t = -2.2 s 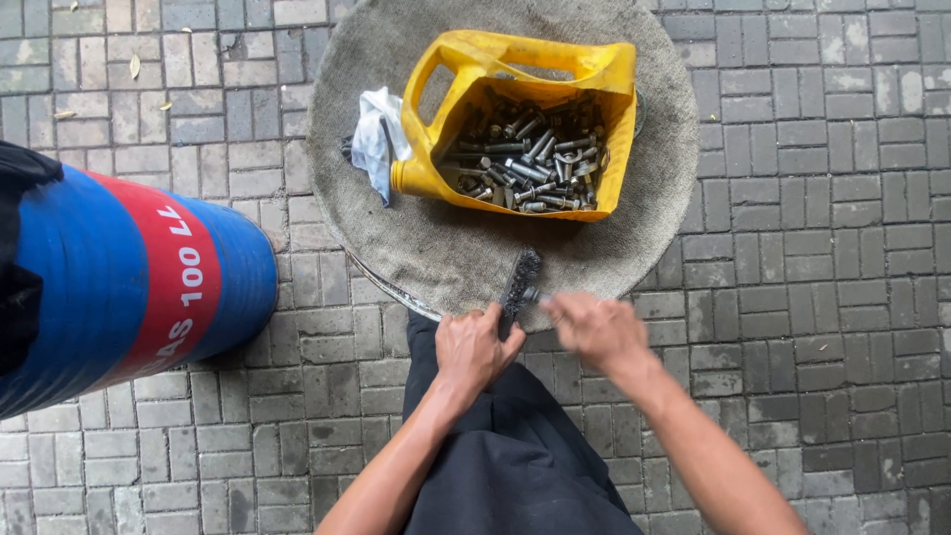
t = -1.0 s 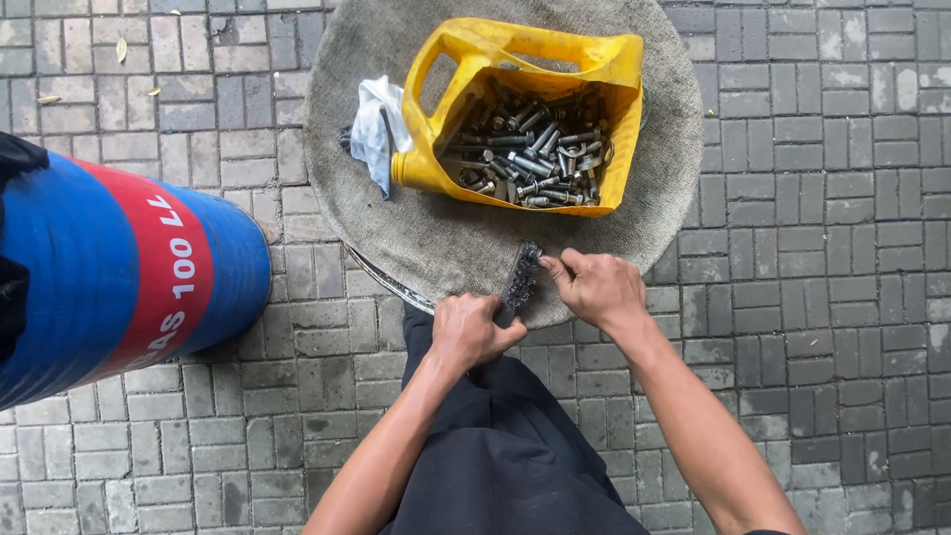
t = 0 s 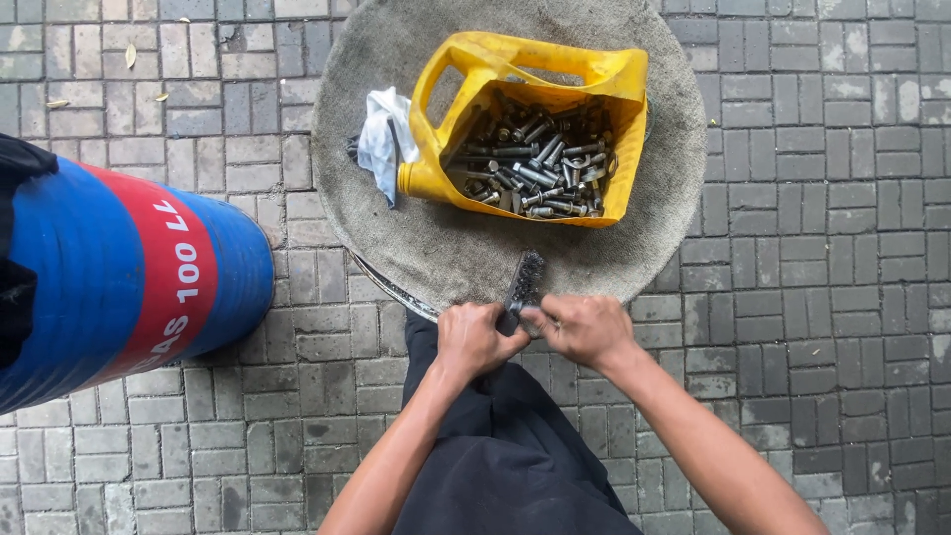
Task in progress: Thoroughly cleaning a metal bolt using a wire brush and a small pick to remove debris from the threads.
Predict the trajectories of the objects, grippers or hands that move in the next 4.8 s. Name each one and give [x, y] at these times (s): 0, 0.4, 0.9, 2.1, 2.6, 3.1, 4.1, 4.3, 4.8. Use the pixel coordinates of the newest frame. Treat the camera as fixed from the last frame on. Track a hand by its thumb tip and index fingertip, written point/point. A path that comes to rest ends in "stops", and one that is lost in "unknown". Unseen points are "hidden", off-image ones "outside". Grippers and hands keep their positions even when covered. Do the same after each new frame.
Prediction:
long metal bolt: [550, 320] [547, 320] [576, 285] [576, 270] [573, 265] [562, 292] [580, 260] [562, 300] [565, 286]
right hand: [523, 313]/[560, 333] [523, 314]/[557, 335] [550, 279]/[575, 290] [549, 260]/[566, 268] [551, 257]/[565, 263] [537, 289]/[552, 294] [567, 260]/[579, 262] [544, 295]/[553, 301] [542, 280]/[555, 295]

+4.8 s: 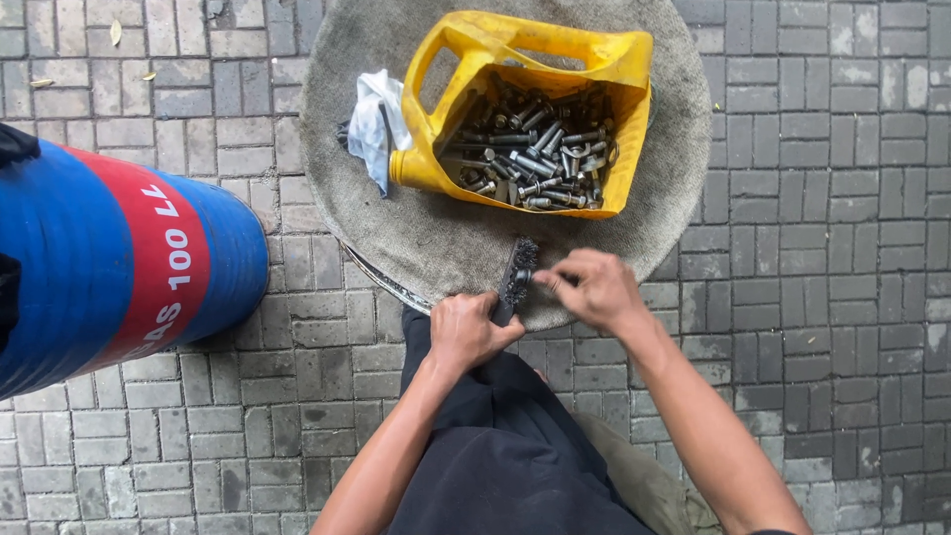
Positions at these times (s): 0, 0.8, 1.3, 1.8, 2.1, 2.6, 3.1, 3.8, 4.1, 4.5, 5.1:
long metal bolt: [562, 279] [557, 276] [553, 265] [567, 253] [567, 254] [561, 270] [567, 271] [564, 280] [577, 244] [569, 268] [572, 266]
right hand: [538, 273]/[551, 288] [529, 274]/[549, 282] [527, 259]/[550, 267] [540, 243]/[558, 261] [543, 246]/[561, 260] [531, 265]/[556, 279] [539, 271]/[560, 277] [532, 279]/[556, 287] [545, 243]/[568, 262] [544, 264]/[567, 278] [548, 265]/[572, 276]

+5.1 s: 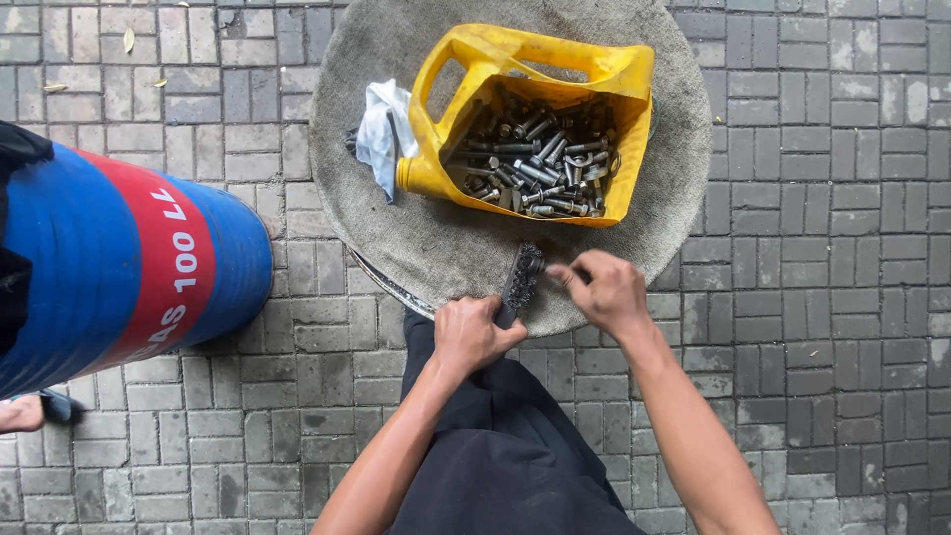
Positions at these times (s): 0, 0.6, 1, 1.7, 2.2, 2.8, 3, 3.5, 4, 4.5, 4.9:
long metal bolt: [575, 273] [565, 285] [561, 299] [565, 283] [583, 299] [561, 338] [547, 347] [535, 354] [526, 363] [509, 333] [515, 334]
left hand: [519, 324]/[493, 322] [519, 322]/[495, 320] [520, 323]/[496, 321] [518, 323]/[494, 321] [520, 322]/[494, 320] [524, 308]/[540, 285] [536, 313]/[548, 296] [530, 309]/[537, 306] [527, 313]/[526, 313] [482, 279]/[489, 272] [454, 265]/[460, 274]
right hand: [551, 271]/[575, 283] [535, 280]/[563, 293] [535, 293]/[556, 302] [539, 281]/[563, 292] [597, 276]/[565, 316] [569, 309]/[546, 364] [555, 318]/[532, 376] [541, 323]/[523, 379] [532, 328]/[516, 385] [558, 328]/[518, 330] [603, 362]/[543, 357]

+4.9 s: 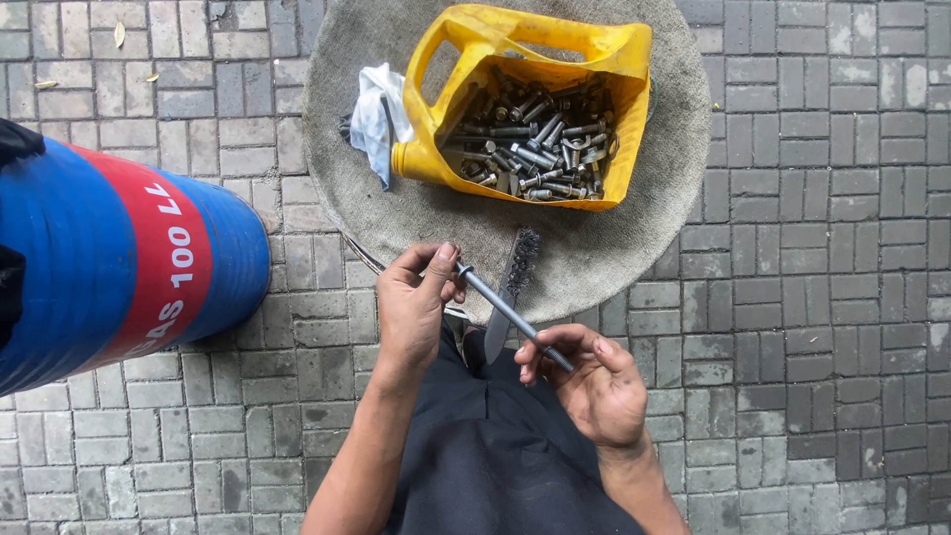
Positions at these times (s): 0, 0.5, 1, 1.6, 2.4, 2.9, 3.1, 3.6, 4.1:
long metal bolt: [513, 317] [569, 314] [575, 292] [568, 282] [547, 307] [563, 264] [554, 284] [558, 264] [560, 255]
left hand: [451, 248]/[457, 258] [496, 296]/[490, 324] [512, 334]/[508, 351] [515, 328]/[489, 336] stops
right hand: [602, 344]/[541, 340] [616, 322]/[595, 297] [575, 278]/[557, 273] [541, 273]/[560, 280] [522, 298]/[547, 307] [539, 254]/[560, 284] [526, 277]/[562, 300] [531, 256]/[562, 278] [537, 248]/[577, 273]

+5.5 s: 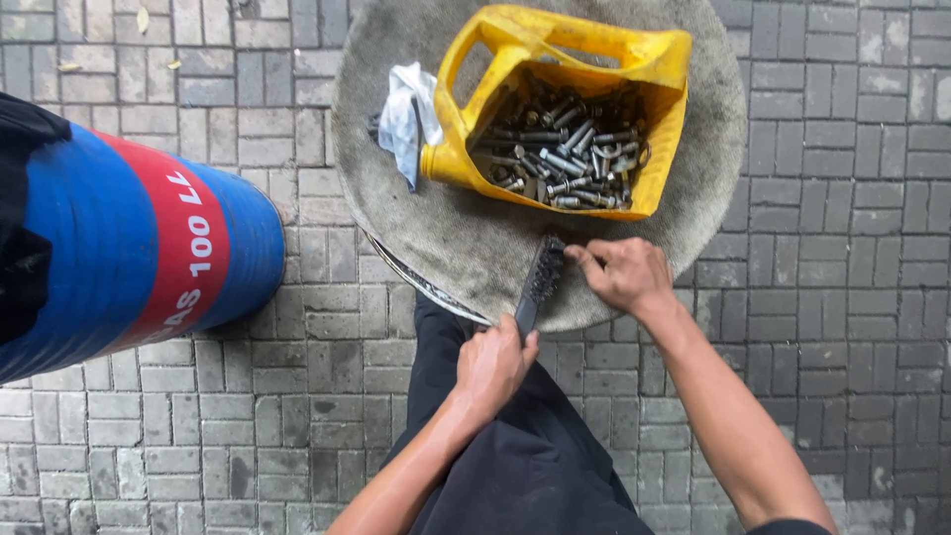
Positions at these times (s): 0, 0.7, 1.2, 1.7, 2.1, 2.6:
long metal bolt: [591, 260] [595, 262] [570, 298] [593, 261] [588, 271] [581, 287]
right hand: [570, 248]/[604, 282] [572, 255]/[608, 285] [551, 296]/[586, 318] [570, 255]/[606, 287] [565, 262]/[603, 297] [553, 282]/[592, 310]

